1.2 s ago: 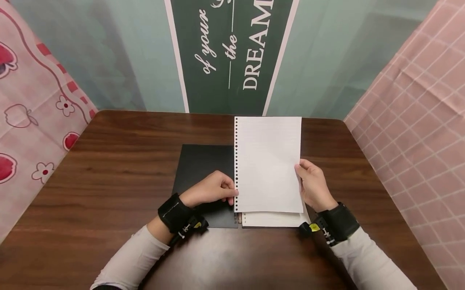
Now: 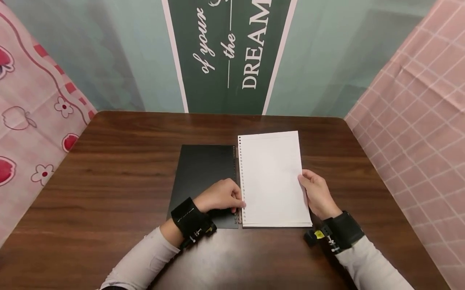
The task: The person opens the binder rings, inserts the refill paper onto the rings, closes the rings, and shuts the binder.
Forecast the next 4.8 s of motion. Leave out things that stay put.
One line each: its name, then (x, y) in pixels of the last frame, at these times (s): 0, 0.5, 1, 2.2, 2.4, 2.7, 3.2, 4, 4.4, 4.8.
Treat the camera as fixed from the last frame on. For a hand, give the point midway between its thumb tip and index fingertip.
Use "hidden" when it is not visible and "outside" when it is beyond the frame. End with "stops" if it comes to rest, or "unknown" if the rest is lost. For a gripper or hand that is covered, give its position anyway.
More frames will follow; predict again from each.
right hand: (304, 174) (303, 177) (304, 175) (292, 159) (294, 158) (295, 156) (299, 156) (297, 152) (297, 153) (301, 153)

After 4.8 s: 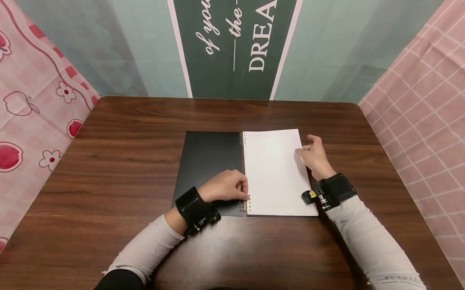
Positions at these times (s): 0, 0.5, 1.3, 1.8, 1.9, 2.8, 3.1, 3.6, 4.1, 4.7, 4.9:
left hand: (252, 200) (250, 181) (253, 139) (252, 140) (251, 140) (254, 139) stops
right hand: (311, 142) (295, 143) (282, 159) (282, 159) (282, 160) (283, 162) (280, 162) (275, 162) (272, 163) unknown

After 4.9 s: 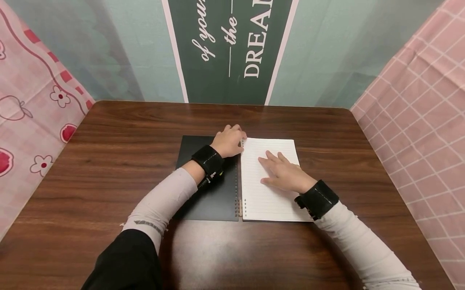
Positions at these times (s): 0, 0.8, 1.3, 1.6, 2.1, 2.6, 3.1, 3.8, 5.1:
left hand: (250, 144) (249, 145) (247, 145) (247, 142) (254, 182) (253, 215) (252, 214) (246, 177) (237, 138)

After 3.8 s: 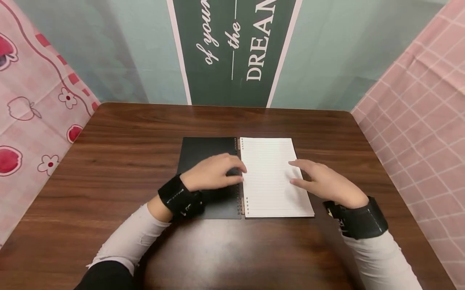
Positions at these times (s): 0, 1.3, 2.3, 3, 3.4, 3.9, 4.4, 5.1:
left hand: (249, 177) (239, 139) (240, 140) (240, 140) (240, 141) (230, 140) (236, 152) (238, 149)
right hand: (296, 173) (250, 140) (247, 141) (246, 141) (245, 141) (250, 145) (249, 151) (248, 151)

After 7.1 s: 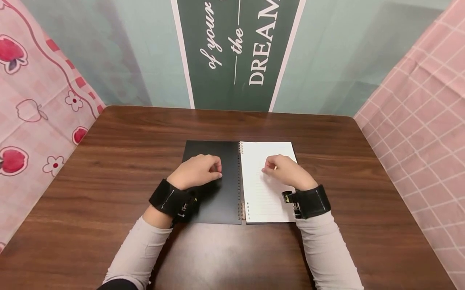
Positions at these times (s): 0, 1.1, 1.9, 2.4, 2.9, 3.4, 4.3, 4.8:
left hand: (224, 176) (238, 206) (243, 206) (244, 205) (243, 205) (238, 209) (244, 219) (243, 220)
right hand: (271, 172) (257, 205) (256, 206) (254, 205) (252, 205) (258, 208) (254, 221) (253, 221)

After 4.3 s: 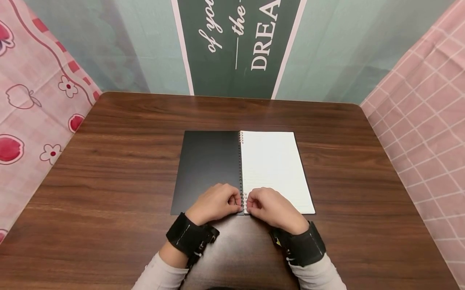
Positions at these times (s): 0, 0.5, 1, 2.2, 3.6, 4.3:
left hand: (245, 211) (243, 211) (197, 203) (182, 204) (192, 202) (186, 201)
right hand: (255, 212) (255, 212) (268, 196) (288, 143) unknown

